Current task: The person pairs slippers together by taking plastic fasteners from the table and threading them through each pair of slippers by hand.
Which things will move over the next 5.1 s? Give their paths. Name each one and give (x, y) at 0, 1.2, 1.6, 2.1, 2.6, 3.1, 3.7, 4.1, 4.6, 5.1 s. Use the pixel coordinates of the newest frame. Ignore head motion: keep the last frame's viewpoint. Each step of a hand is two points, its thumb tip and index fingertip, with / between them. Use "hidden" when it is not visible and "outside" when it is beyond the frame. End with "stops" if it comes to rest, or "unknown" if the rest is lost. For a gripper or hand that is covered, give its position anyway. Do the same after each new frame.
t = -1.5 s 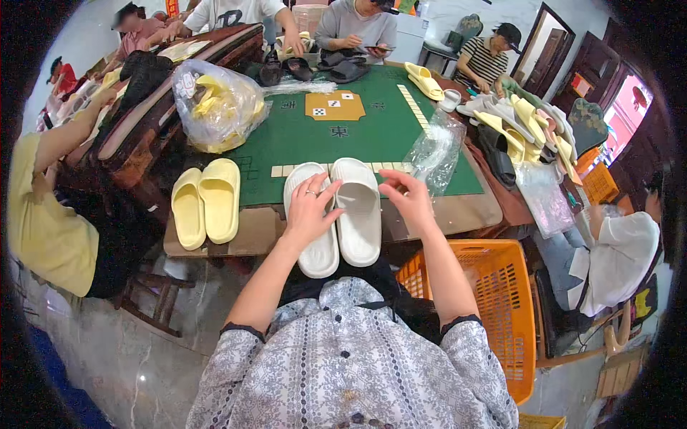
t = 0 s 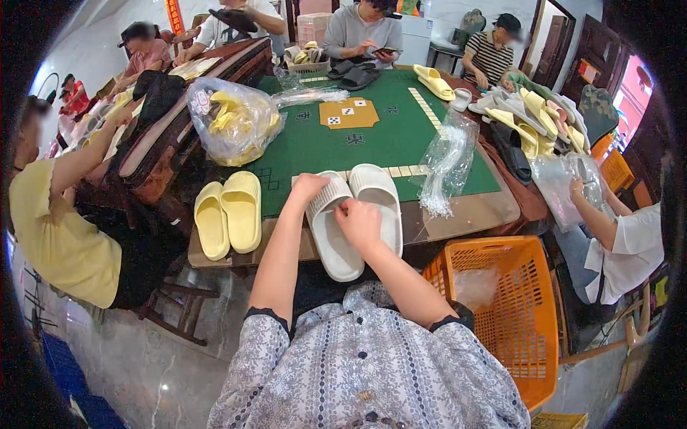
white ribbed slipper: (335, 226) (338, 224) (340, 221) (355, 225) (348, 229) stops
white ribbed slipper: (378, 209) (378, 209) (378, 209) (378, 209) (378, 209) (378, 209) (391, 217) (390, 224) (391, 223) (386, 228)
left hand: (329, 178)/(323, 187) (327, 176)/(322, 184) (322, 178)/(321, 180) (328, 160)/(331, 157) (335, 165)/(335, 164) (337, 159)/(337, 161) (376, 175)/(376, 172) (376, 177)/(375, 174) (375, 178)/(372, 179) (363, 167)/(363, 167)
right hand: (337, 208)/(344, 210) (338, 205)/(345, 208) (335, 206)/(342, 206) (344, 214)/(348, 214) (451, 231)/(451, 232) (428, 196)/(425, 204) (382, 203)/(386, 206) (380, 205)/(385, 208) (379, 203)/(385, 205) (372, 223)/(377, 210)

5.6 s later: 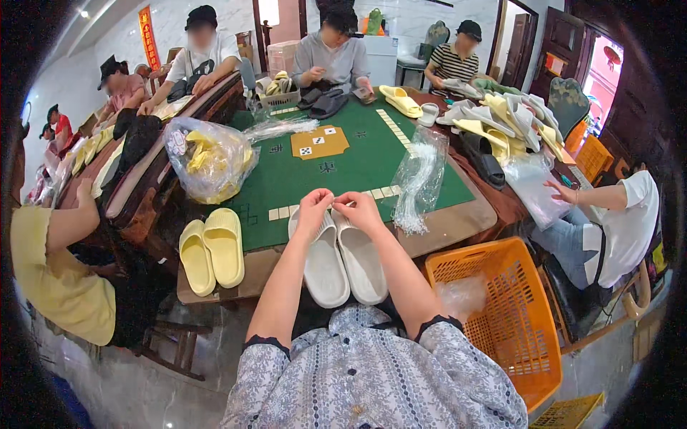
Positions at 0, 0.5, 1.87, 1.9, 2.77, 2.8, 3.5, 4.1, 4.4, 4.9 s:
white ribbed slipper: (323, 258) (323, 258) (323, 258) (323, 258) (323, 258) (323, 258) (323, 258) (322, 254) (305, 253) (201, 260)
white ribbed slipper: (361, 254) (361, 254) (361, 254) (361, 254) (361, 254) (361, 254) (361, 254) (361, 258) (350, 258) (230, 247)
thin white plastic fastener: (332, 204) (335, 194) (333, 199) (333, 199) (339, 198) (338, 198) (337, 198) (344, 190) hidden hidden
left hand: (332, 195)/(332, 194) (324, 191)/(330, 192) (327, 192)/(331, 190) (327, 192)/(331, 190) (335, 197)/(336, 196) (335, 197)/(336, 197) (335, 197)/(337, 196) (350, 230)/(333, 209) (331, 242)/(327, 219) (208, 239)/(199, 226)
right hand: (336, 205)/(339, 204) (337, 196)/(340, 197) (338, 201)/(340, 202) (338, 201)/(340, 201) (340, 200)/(341, 201) (340, 200)/(341, 201) (339, 199)/(340, 200) (347, 191)/(349, 192) (344, 195)/(342, 196) (424, 152)/(421, 156)

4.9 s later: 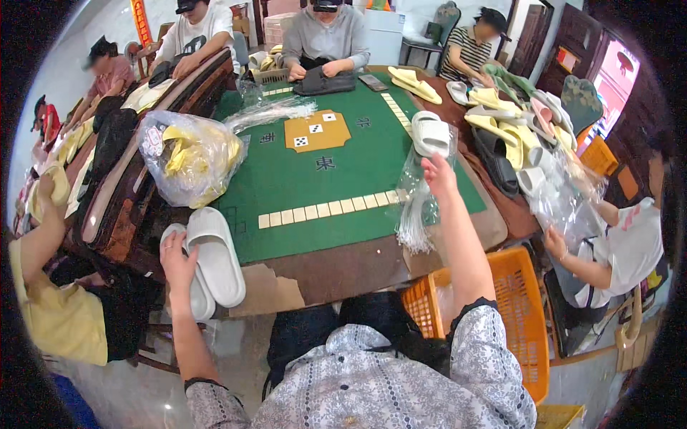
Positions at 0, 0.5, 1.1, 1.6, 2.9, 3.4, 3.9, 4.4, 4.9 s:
white ribbed slipper: (430, 138) (438, 139) (338, 253) (335, 250) (301, 248) (302, 245) (297, 256) (314, 251) (314, 250)
white ribbed slipper: (430, 129) (435, 129) (352, 233) (351, 228) (336, 230) (343, 239) (412, 221) (356, 224) (356, 223)
left hand: (193, 248)/(183, 234) (202, 253)/(185, 237) (311, 241)/(289, 216) (315, 255)/(307, 246) (338, 272)/(300, 247) (316, 253)/(292, 236) (290, 260)/(287, 231) (314, 237)/(316, 216) (312, 235)/(312, 215)
right hand: (433, 152)/(429, 154) (448, 150)/(447, 152) (374, 193)/(371, 199) (343, 250)/(339, 211) (332, 225)/(347, 202) (347, 244)/(360, 218) (429, 205)/(420, 195) (341, 229)/(337, 223) (445, 236)/(446, 231)

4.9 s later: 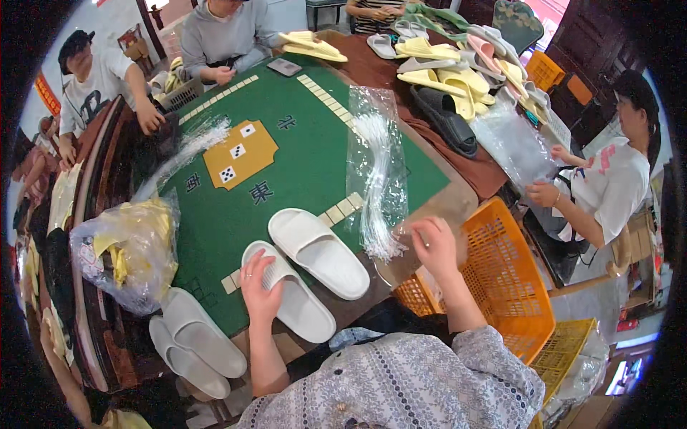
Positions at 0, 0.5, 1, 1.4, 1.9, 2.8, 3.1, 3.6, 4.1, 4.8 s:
white ribbed slipper: (289, 292) (289, 290) (289, 290) (289, 290) (289, 290) (289, 290) (289, 290) (290, 291) (286, 292) (272, 310)
thin white plastic fastener: hidden hidden (402, 230) (405, 233) (405, 236) (303, 337) hidden hidden hidden hidden
left hand: (280, 279)/(272, 261) (281, 278)/(273, 261) (282, 278)/(273, 260) (280, 279)/(272, 260) (286, 279)/(273, 259) (291, 334)/(287, 332) (273, 308)/(271, 301) (252, 257)/(250, 264) (257, 249)/(252, 254) (253, 250)/(248, 254)
right hand: (416, 232)/(416, 228) (396, 233)/(401, 232) (405, 233)/(407, 235) (412, 231)/(416, 232) (410, 239)/(407, 234) (320, 339)/(319, 336) (339, 323)/(345, 321) (295, 294)/(302, 291) (327, 305)/(329, 299) (407, 240)/(401, 241)

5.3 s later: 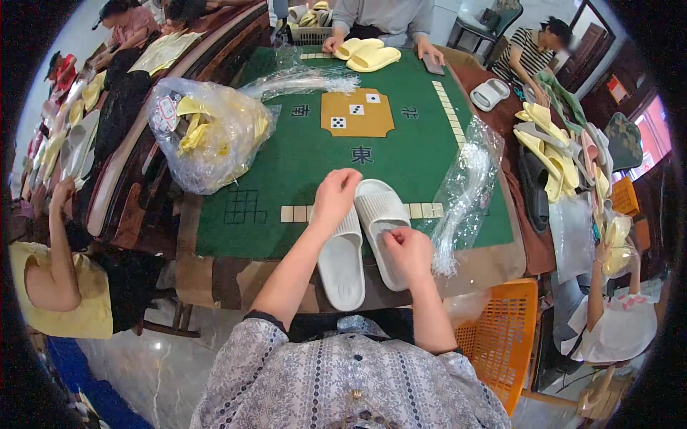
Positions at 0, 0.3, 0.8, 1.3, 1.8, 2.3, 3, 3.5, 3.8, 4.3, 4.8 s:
white ribbed slipper: (385, 233) (388, 234) (390, 245) (388, 249) (381, 259) stops
left hand: (357, 176)/(356, 174) (374, 196)/(373, 194) (378, 213)/(378, 211) (365, 190)/(366, 188) (360, 186)/(361, 184) (347, 177)/(353, 181) (351, 181)/(358, 182) (349, 181)/(355, 182) (348, 180)/(354, 181) (351, 182)/(355, 181) (354, 182)/(357, 182)
right hand: (387, 234)/(392, 236) (379, 228)/(383, 231) (378, 243)/(385, 244) (372, 251)/(381, 250) (381, 275)/(381, 263) (361, 194)/(363, 194) (364, 193)/(365, 194) stops

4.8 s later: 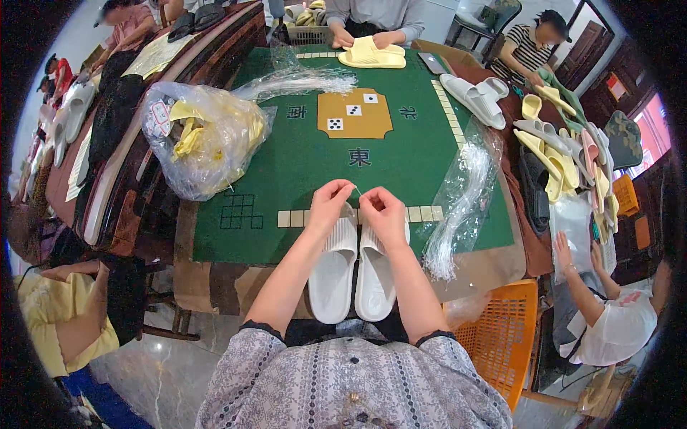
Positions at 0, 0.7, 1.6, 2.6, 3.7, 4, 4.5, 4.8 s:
white ribbed slipper: (333, 265) (333, 265) (332, 264) (197, 254) (196, 237) stops
white ribbed slipper: (378, 265) (378, 265) (378, 264) (226, 240) (221, 229) stops
nested pair of white slippers: (472, 102) (472, 102) (472, 102) (472, 102) (472, 102) (469, 99) (429, 110) (372, 221)
thin white plastic fastener: (357, 191) (362, 197) (374, 200) hidden hidden hidden hidden hidden
left hand: (350, 185)/(353, 185) (360, 196)/(360, 194) (366, 253)/(372, 232) (227, 235)/(225, 209) (330, 247)/(332, 238) (324, 245)/(326, 238) (327, 247)/(329, 238) (312, 234)/(305, 211)
right hand: (363, 199)/(365, 201) (365, 198)/(365, 198) (379, 185)/(377, 187) (389, 280)/(392, 278) (486, 130)/(490, 131) (478, 108)/(489, 113) (476, 110)/(471, 111) (377, 168)/(374, 166)

